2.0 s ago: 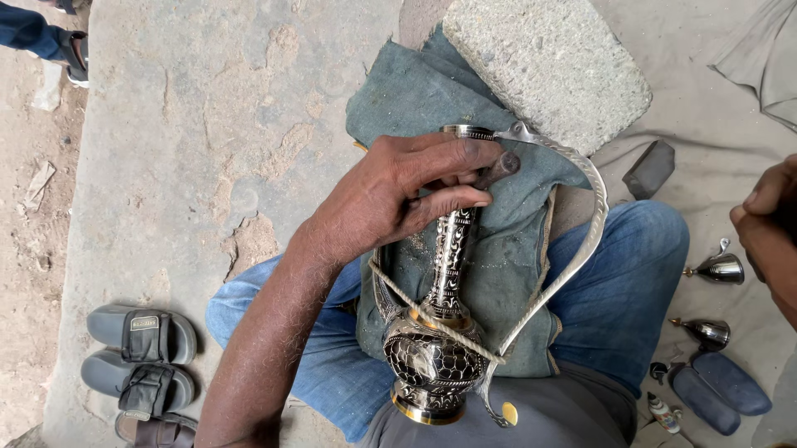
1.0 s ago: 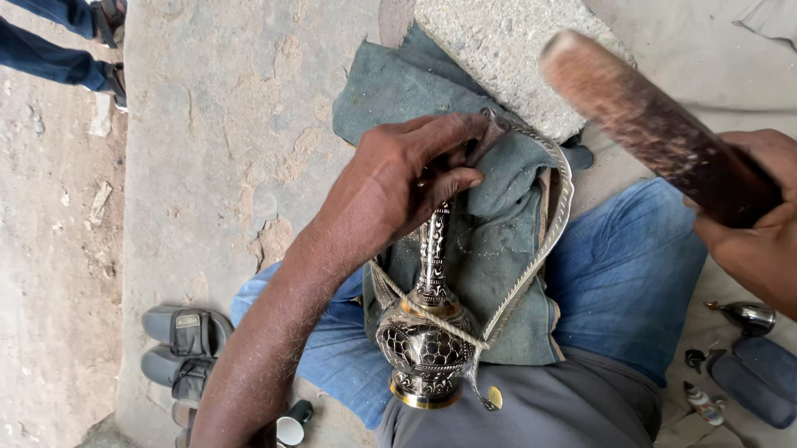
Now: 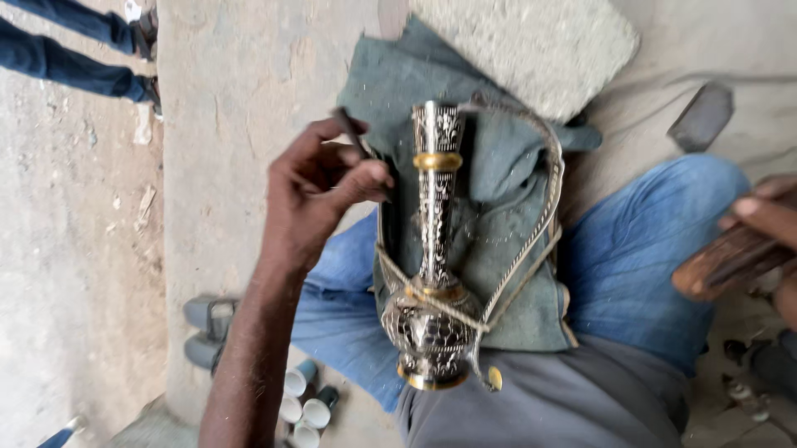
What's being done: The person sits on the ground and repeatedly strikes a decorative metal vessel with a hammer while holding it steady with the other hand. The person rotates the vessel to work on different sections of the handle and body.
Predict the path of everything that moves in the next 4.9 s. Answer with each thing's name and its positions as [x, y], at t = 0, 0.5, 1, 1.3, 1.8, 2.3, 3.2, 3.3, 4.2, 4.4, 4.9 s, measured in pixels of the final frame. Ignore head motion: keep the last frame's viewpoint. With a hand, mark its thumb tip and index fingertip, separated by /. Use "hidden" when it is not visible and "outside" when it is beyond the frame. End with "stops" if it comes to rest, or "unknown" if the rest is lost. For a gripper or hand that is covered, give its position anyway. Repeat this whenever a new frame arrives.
engraved metal ewer with curved handle: [435, 251] [426, 267] [432, 275] [433, 272] [428, 271] [430, 265] [433, 265] stops
dark wooden mallet stick: [742, 251] [665, 257] [588, 263] [585, 261] [581, 266] [601, 258] [616, 267] [629, 270] [604, 270] [679, 277] [715, 206]
small steel chisel: [360, 147] [483, 214] [487, 218] [485, 222] [486, 217] [488, 220] [491, 225] [491, 225] [492, 229] [477, 215] [454, 193]
left hand: [378, 169]/[371, 128] [467, 234]/[482, 199] [469, 239]/[490, 198] [471, 237]/[494, 200] [471, 241]/[489, 200] [476, 239]/[500, 202] [476, 244]/[508, 208] [477, 243]/[509, 207] [483, 241]/[514, 210] [455, 226]/[482, 207] [457, 233]/[455, 178]
right hand: [710, 220]/[718, 211] [602, 310]/[625, 268] [572, 329]/[584, 299] [579, 322]/[593, 288] [577, 323]/[593, 299] [577, 317]/[598, 302] [579, 318]/[604, 307] [583, 321]/[602, 318] [585, 326]/[604, 316] [607, 313]/[623, 311] [652, 270]/[666, 234]

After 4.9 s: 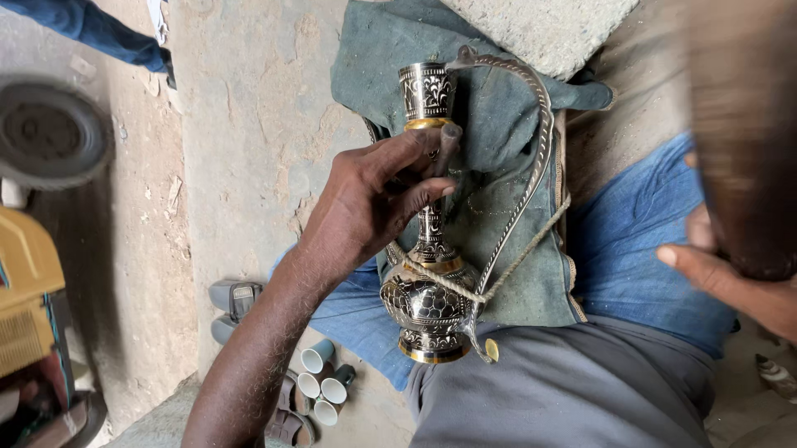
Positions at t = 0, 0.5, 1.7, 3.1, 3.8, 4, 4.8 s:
dark wooden mallet stick: [747, 156] [614, 160] [735, 149] [721, 126] [655, 190] [620, 193] [656, 183]
small steel chisel: [446, 152] [439, 154] [463, 147] [474, 142] [473, 130] [479, 142] [486, 139]
left hand: [450, 194]/[446, 135] [444, 186]/[432, 137] [455, 186]/[466, 128] [460, 171]/[469, 129] [467, 161]/[477, 124] [468, 167]/[483, 127] [471, 164]/[485, 119]
right hand: [674, 231]/[690, 192] [696, 265]/[699, 181] [666, 255]/[698, 271] [669, 245]/[668, 229] [604, 276]/[627, 229] [603, 273]/[629, 232] [610, 268]/[628, 238]

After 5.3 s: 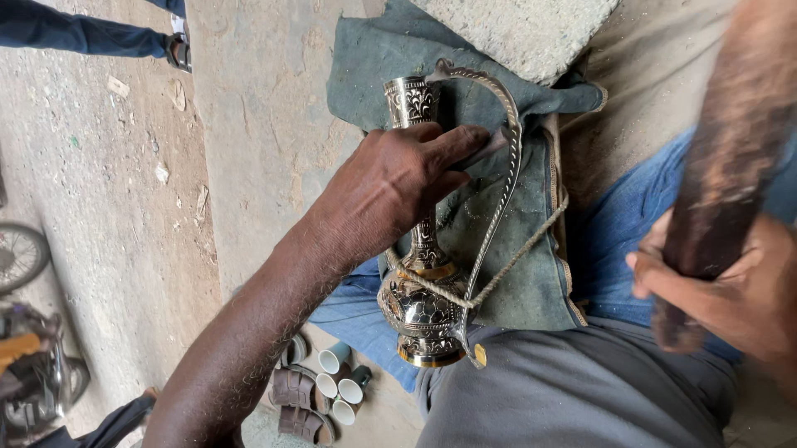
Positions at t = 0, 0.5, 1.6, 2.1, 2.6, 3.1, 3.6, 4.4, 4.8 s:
dark wooden mallet stick: [725, 168] [632, 188] [719, 201] [721, 193] [733, 205] [703, 161] [618, 151] [677, 144] [668, 156]
small steel chisel: [483, 149] [485, 155] [488, 160] [488, 159] [487, 159] [464, 119] [475, 137] [481, 138] [484, 140]
left hand: [467, 178]/[481, 131] [466, 183]/[486, 133] [469, 184]/[496, 142] [469, 185]/[498, 141] [469, 181]/[495, 138] [458, 152]/[457, 125] [461, 164]/[474, 117] [464, 164]/[490, 116] [463, 166]/[493, 125]
right hand: [634, 275]/[643, 242] [606, 276]/[630, 248] [616, 283]/[632, 269] [613, 285]/[633, 268] [613, 275]/[635, 264] [649, 256]/[679, 218] [611, 232]/[635, 197] [613, 231]/[634, 188] [614, 227]/[645, 201]

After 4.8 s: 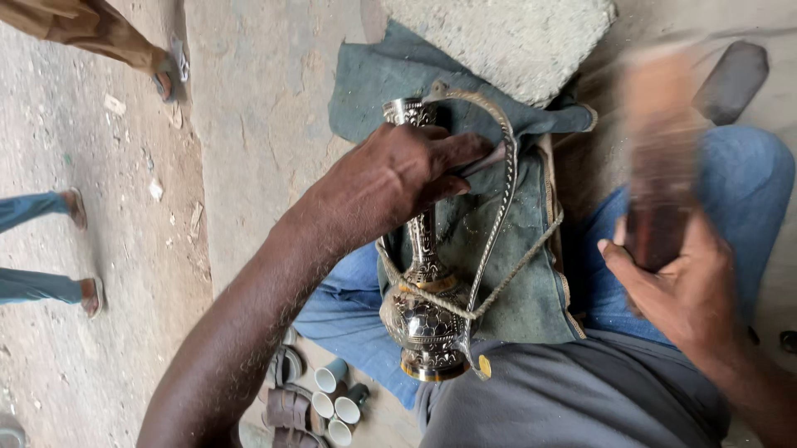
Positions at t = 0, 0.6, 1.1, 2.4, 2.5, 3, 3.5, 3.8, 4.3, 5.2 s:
dark wooden mallet stick: [658, 174] [597, 195] [598, 191] [715, 226] [594, 203] [590, 206] [778, 159] [671, 101] [538, 122] [517, 113]
small steel chisel: [483, 161] [482, 166] [480, 167] [479, 164] [478, 167] [476, 166] [405, 136] [399, 135] [411, 143] [422, 144]
left hand: [463, 185]/[491, 147] [458, 190]/[486, 153] [460, 188]/[493, 150] [462, 182]/[494, 144] [468, 185]/[501, 144] [470, 184]/[505, 142] [420, 172]/[395, 156] [420, 169]/[392, 154] [430, 173]/[414, 137] [432, 175]/[423, 122]
right hand: [610, 243]/[638, 218] [605, 254]/[631, 226] [606, 253]/[635, 223] [622, 246]/[644, 227] [611, 256]/[636, 229] [597, 263]/[627, 241] [708, 227]/[744, 182] [691, 240]/[695, 146] [661, 172]/[611, 94] [643, 170]/[590, 89]

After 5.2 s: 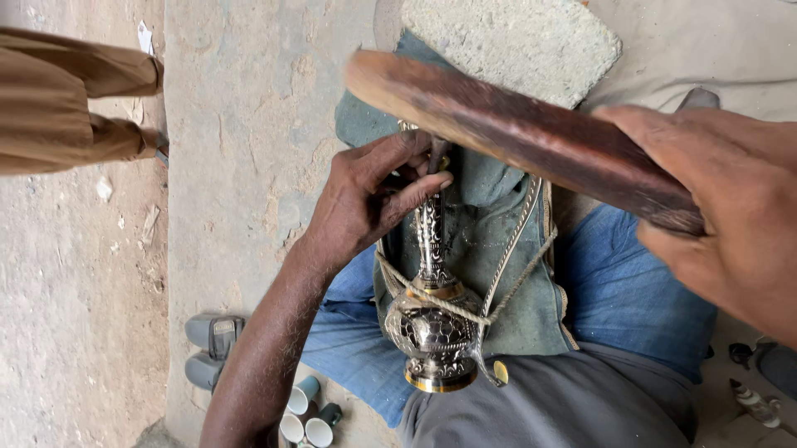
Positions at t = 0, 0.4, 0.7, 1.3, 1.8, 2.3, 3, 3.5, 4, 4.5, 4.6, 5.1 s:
dark wooden mallet stick: [529, 134] [521, 136] [559, 109] [689, 192] [579, 226] [613, 215] [591, 225] [573, 240] [658, 233] [624, 239] [586, 236] [573, 234]
small steel chisel: [436, 157] [438, 160] [443, 153] [468, 177] [461, 186] [465, 182] [468, 190] stops
left hand: [444, 187]/[438, 136] [445, 188]/[441, 144] [444, 192]/[442, 143] [463, 209]/[473, 160] [459, 208]/[466, 168] [458, 206]/[468, 165] [456, 214]/[473, 172] [461, 219]/[478, 175] [463, 219]/[487, 176] [463, 218]/[486, 180] [462, 220]/[484, 180] [464, 213]/[484, 176]
right hand: [640, 194]/[599, 118] [629, 191]/[596, 110] [621, 184]/[600, 110] [625, 269]/[637, 242] [579, 299]/[598, 265] [580, 297]/[588, 263] [572, 304]/[587, 275] [576, 303]/[602, 284] [599, 287]/[613, 287] [584, 314]/[594, 297] [580, 304]/[589, 282] [581, 307]/[594, 275]

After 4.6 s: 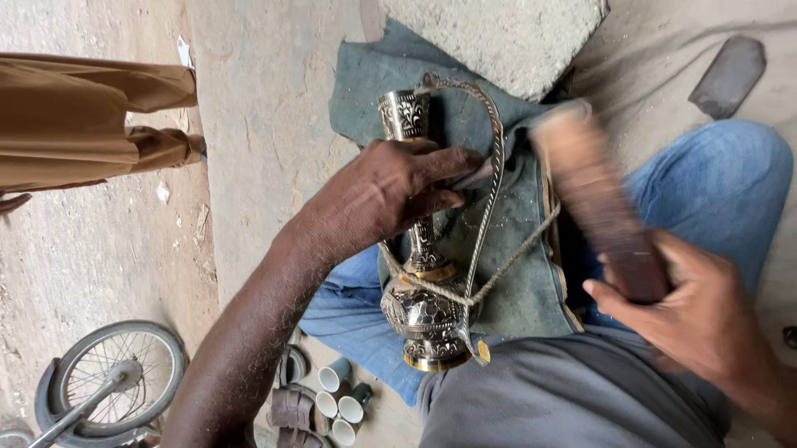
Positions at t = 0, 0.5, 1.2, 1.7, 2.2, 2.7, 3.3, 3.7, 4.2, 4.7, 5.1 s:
dark wooden mallet stick: [606, 214] [593, 213] [594, 213] [642, 221] [633, 143] [586, 146] [698, 136] [672, 137] [658, 149] [592, 141] [565, 165]
small steel chisel: [472, 177] [471, 178] [471, 178] [469, 176] [451, 132] [455, 149] [450, 133] [447, 135] [447, 142] [446, 151] [444, 163]
left hand: [463, 205]/[484, 163] [465, 197]/[485, 158] [463, 200]/[484, 159] [465, 192]/[483, 156] [446, 165]/[445, 133] [453, 174]/[461, 126] [447, 149]/[455, 114] [440, 160]/[448, 113] [444, 155]/[454, 128] [444, 180]/[443, 141] [442, 186]/[444, 150]
right hand: [601, 287]/[611, 263] [603, 290]/[618, 255] [604, 290]/[627, 263] [598, 276]/[618, 270] [623, 235]/[634, 195] [617, 210]/[619, 165] [630, 216]/[647, 186] [611, 213]/[624, 175] [603, 211]/[610, 180] [627, 227]/[627, 188] [614, 225]/[618, 181]

